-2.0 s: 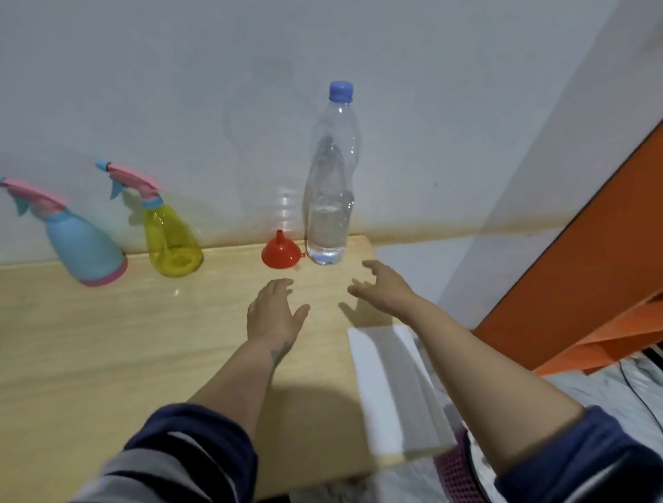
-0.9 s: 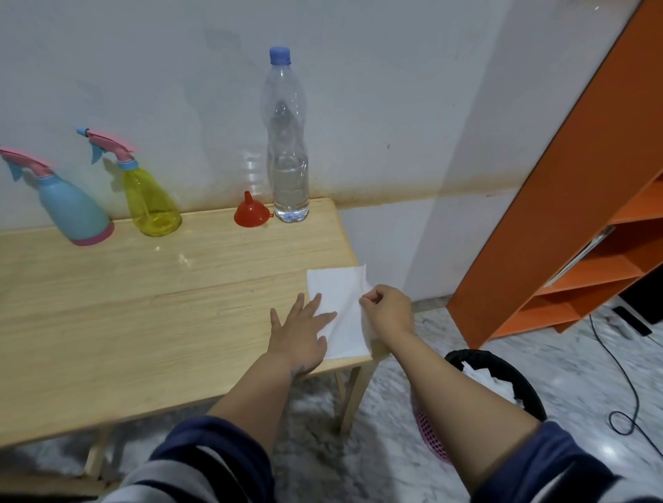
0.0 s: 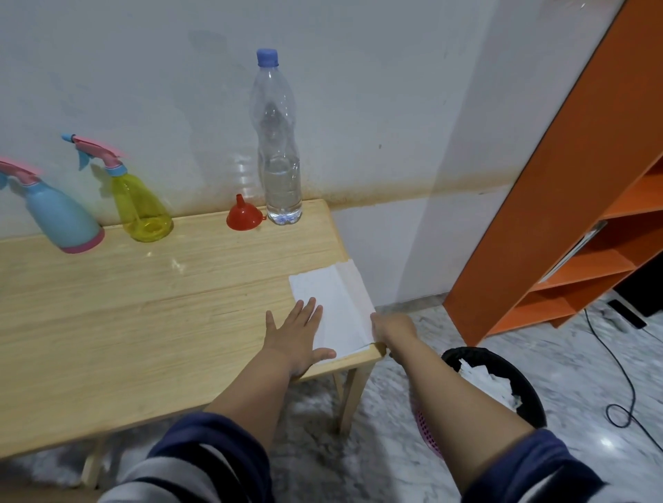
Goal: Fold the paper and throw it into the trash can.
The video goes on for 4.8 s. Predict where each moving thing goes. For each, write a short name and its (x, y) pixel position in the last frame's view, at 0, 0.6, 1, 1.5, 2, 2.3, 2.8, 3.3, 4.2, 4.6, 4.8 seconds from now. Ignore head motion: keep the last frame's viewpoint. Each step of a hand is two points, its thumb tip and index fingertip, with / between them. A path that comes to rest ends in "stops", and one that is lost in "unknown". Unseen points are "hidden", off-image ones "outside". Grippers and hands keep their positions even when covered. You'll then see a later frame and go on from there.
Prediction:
white paper tissue: (335, 308) (337, 291) (335, 300) (339, 284) (317, 258) (217, 259) (12, 291) outside (76, 288) stops
left hand: (334, 347)/(318, 301) (333, 351)/(318, 305) (333, 350)/(317, 305) (333, 352)/(315, 305) (275, 233)/(256, 201) (140, 227)/(122, 198) outside outside (60, 286)/(51, 255) (67, 299)/(60, 267) (62, 291)/(62, 264)
right hand: (374, 316)/(375, 328) (383, 280)/(365, 262) (348, 283)/(362, 268) (384, 269)/(365, 245) (322, 237)/(291, 225) (218, 235)/(174, 228) (1, 256)/outside (49, 277)/(47, 274) (98, 268)/(103, 251) (85, 295)/(110, 259) (90, 289)/(113, 258)

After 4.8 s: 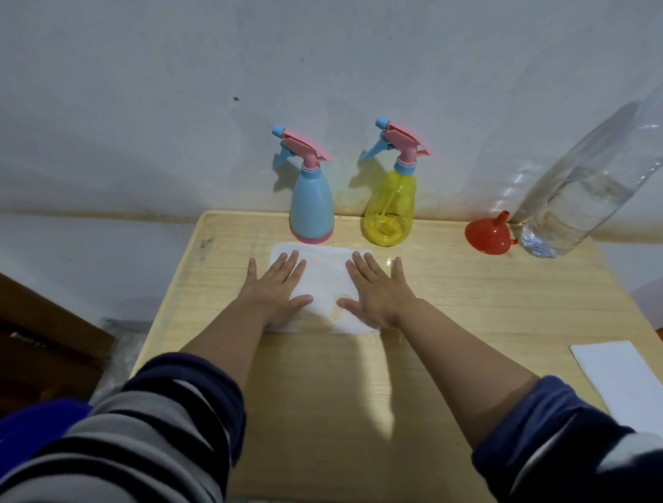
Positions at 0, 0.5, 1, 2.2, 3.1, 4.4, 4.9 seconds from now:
white paper tissue: (323, 287) (317, 292) (303, 338) (311, 430) (389, 266) (404, 353) (413, 398)
left hand: (310, 291)/(303, 256) (300, 310)/(297, 277) (287, 380)/(285, 337) (243, 458)/(270, 467) (362, 285)/(362, 272) (397, 394)/(378, 345) (391, 447)/(391, 399)
right hand: (338, 296)/(351, 259) (345, 307)/(347, 277) (342, 372)/(343, 336) (387, 457)/(361, 429) (433, 279)/(423, 269) (431, 389)/(440, 348) (454, 444)/(447, 403)

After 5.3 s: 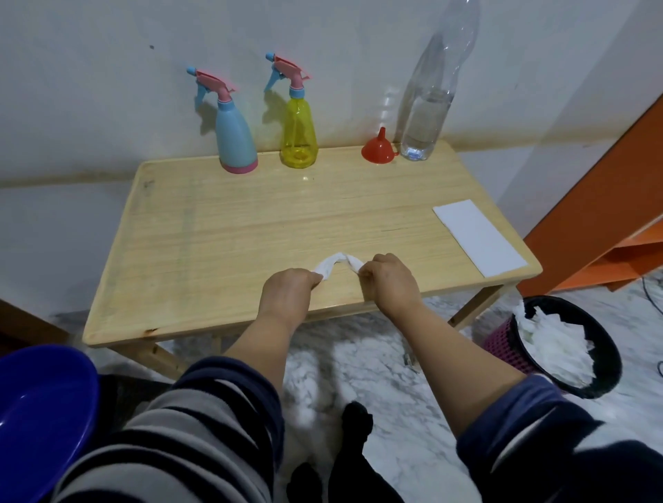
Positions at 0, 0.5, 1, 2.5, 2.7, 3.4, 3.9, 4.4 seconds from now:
white paper tissue: (338, 259) (369, 201) (365, 178) (388, 258) (397, 269) (519, 252) (662, 276) (577, 297)
left hand: (296, 288)/(312, 288) (336, 210)/(345, 202) (336, 194)/(339, 191) (386, 284)/(372, 260) (376, 299)/(379, 276) (478, 249)/(495, 240) (627, 269)/(640, 269) (586, 321)/(600, 311)
right hand: (380, 279)/(365, 272) (416, 204)/(400, 200) (397, 185)/(388, 182) (418, 280)/(411, 256) (445, 293)/(421, 273) (563, 270)/(539, 254) outside (649, 360)/(637, 352)

